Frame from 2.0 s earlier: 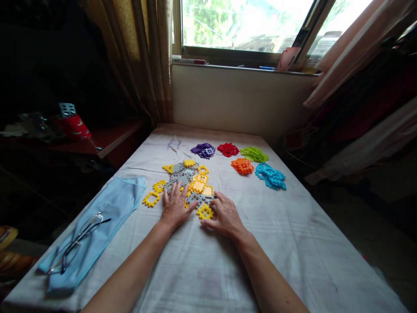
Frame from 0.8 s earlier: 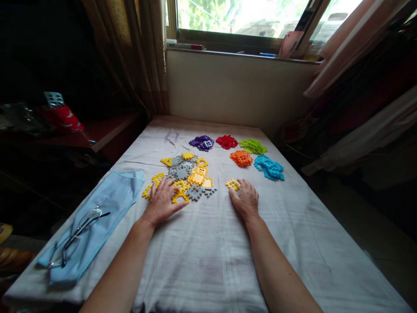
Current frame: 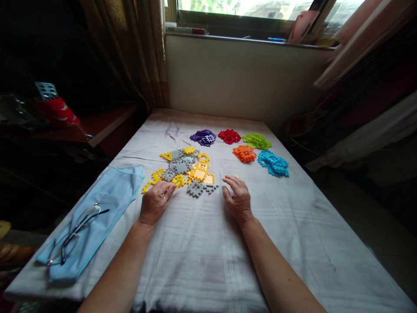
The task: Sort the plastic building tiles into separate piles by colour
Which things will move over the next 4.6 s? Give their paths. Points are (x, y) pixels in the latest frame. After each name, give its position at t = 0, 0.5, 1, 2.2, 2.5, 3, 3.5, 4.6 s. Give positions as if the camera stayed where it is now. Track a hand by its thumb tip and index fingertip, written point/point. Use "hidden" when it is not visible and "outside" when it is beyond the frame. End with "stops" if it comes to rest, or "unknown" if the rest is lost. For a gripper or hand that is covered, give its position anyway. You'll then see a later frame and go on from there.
yellow open square frame tile: (190, 195) (202, 192) (240, 176) stops
solid yellow square tile: (199, 174) (199, 174) (199, 174) (198, 174) (221, 169) (230, 173) stops
solid yellow square tile: (208, 179) (208, 179) (208, 179) (208, 179) (208, 179) (208, 179) (208, 180) (245, 168)
left hand: (175, 187)/(175, 190) (196, 191)/(198, 190) (199, 200)/(202, 189) (195, 199)/(195, 201) stops
right hand: (224, 187)/(221, 181) (211, 192)/(208, 192) (246, 177)/(246, 176) (200, 179)/(200, 173) (220, 175)/(222, 168) (230, 177)/(231, 171) (209, 183)/(209, 177) (247, 167)/(249, 170)

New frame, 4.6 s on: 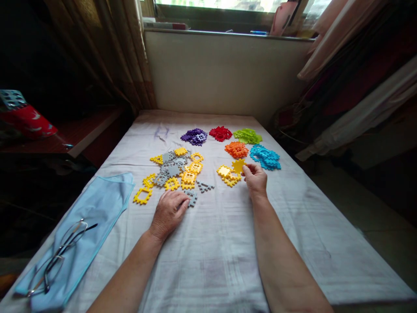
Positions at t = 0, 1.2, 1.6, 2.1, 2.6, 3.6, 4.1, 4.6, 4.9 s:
yellow square tile: (188, 177) (188, 177) (188, 177) (196, 167) (231, 165) (233, 169) stops
yellow four-pane window tile: (188, 185) (188, 185) (188, 185) (188, 185) (188, 185) (188, 185) (191, 179) (194, 178) (196, 179)
yellow arched window tile: (171, 184) (171, 184) (171, 184) (171, 184) (171, 184) (171, 184) (179, 181) (183, 177) (184, 175)
yellow open square frame tile: (142, 196) (142, 196) (142, 196) (142, 196) (142, 196) (144, 188) (170, 187) hidden hidden
left hand: (187, 201)/(190, 202) (188, 202)/(189, 205) (185, 198)/(183, 205) (180, 194)/(180, 196) (180, 195)/(181, 197) (153, 186)/(154, 184) (174, 186)/(169, 174) (188, 197)/(183, 174) (187, 190)/(183, 169)
right hand: (240, 164)/(242, 166) (196, 185)/(192, 184) (189, 185)/(190, 182) (207, 169)/(204, 170) (236, 164)/(236, 161) (199, 180)/(195, 181) (195, 184)/(193, 180) (196, 186)/(195, 177) (196, 184)/(197, 175)

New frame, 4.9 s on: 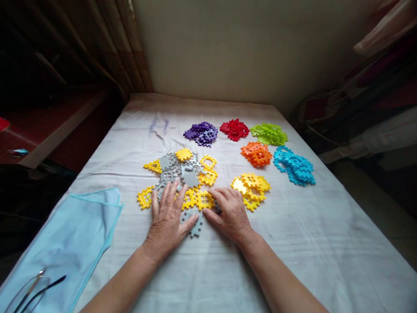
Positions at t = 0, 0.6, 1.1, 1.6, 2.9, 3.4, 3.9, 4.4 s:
yellow four-pane window tile: (205, 200) (204, 202) (202, 200) (251, 199) (255, 203) stops
yellow arched window tile: (190, 199) (187, 199) (189, 200) (187, 202) (193, 210) (192, 212) (194, 213) (197, 211)
solid grey square tile: (190, 177) (190, 177) (190, 177) (190, 177) (199, 190) stops
left hand: (193, 214)/(187, 187) (187, 211)/(186, 191) (189, 210)/(187, 192) (180, 208)/(183, 198) (186, 217)/(190, 200) (188, 220)/(192, 199) stops
right hand: (205, 206)/(206, 193) (203, 210)/(209, 196) (208, 203)/(207, 193) (264, 199)/(261, 191) (197, 216)/(196, 203) (196, 211)/(198, 205) (196, 220)/(197, 205) (198, 220)/(202, 205)

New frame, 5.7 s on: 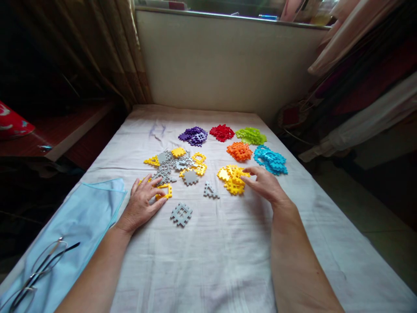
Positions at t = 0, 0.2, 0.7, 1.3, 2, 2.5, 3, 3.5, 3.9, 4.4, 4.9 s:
yellow open square frame tile: (164, 191) (168, 190) (184, 196) (231, 173) hidden hidden hidden hidden hidden hidden hidden
small yellow tile: hidden hidden hidden hidden (201, 169) (200, 170) (199, 171) (200, 171) (243, 174) (242, 175) hidden
solid grey square tile: (190, 177) (190, 177) (190, 177) (190, 177) (190, 177) (187, 183) (187, 194) stops
left hand: (164, 198)/(164, 197) (169, 199)/(169, 198) (182, 204)/(184, 203) (179, 202)/(183, 189) (179, 201)/(184, 194) (180, 202)/(181, 185) (180, 202)/(185, 193) stops
right hand: (241, 177)/(241, 173) (231, 174)/(229, 174) (191, 196)/(188, 193) (236, 174)/(233, 173) (226, 174)/(223, 171) (193, 185)/(188, 181) (200, 175)/(201, 168) (208, 175)/(206, 177) (248, 166)/(246, 171) (250, 170)/(247, 171) (207, 173)/(206, 170)

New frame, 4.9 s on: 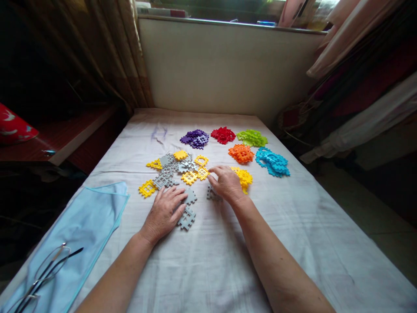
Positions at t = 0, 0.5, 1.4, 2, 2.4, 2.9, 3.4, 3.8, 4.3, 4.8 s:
yellow cut-out tile: (202, 174) (203, 178) (259, 177) (251, 188) (249, 189) hidden hidden hidden hidden hidden
yellow round-hole tile: (201, 161) (201, 161) (201, 161) (201, 161) (201, 161) (200, 161) (220, 161) (243, 175) hidden hidden
right hand: (210, 176)/(208, 173) (204, 183)/(207, 179) (260, 174)/(261, 173) (252, 186)/(251, 179) (254, 175)/(250, 172) (202, 167)/(202, 159) (226, 159)/(222, 160) (248, 173)/(243, 172) (227, 173)/(223, 172) (190, 187)/(189, 178)

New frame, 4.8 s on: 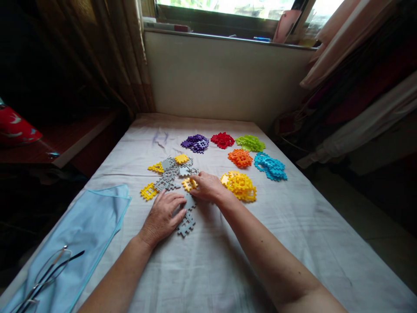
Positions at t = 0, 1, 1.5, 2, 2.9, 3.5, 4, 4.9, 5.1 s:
yellow four-pane window tile: (149, 191) (149, 191) (149, 191) (149, 190) (197, 199) (248, 181) hidden hidden hidden
yellow window square tile: (189, 184) (191, 190) (247, 174) hidden hidden hidden hidden hidden hidden
solid grey square tile: (189, 203) (183, 209) stops
left hand: (184, 210)/(186, 203) (174, 201)/(170, 207) (154, 197)/(146, 185) (151, 195)/(142, 185) (195, 210)/(192, 190) (184, 204)/(186, 188) (181, 201)/(182, 187) (163, 174)/(156, 162) (162, 172)/(153, 160)
right hand: (192, 190)/(191, 181) (193, 197)/(196, 188) (242, 180)/(247, 176) (251, 185)/(254, 185) (200, 199)/(198, 195) (252, 178)/(250, 178) (252, 178)/(249, 177) (265, 173)/(260, 173) (266, 173)/(260, 173)

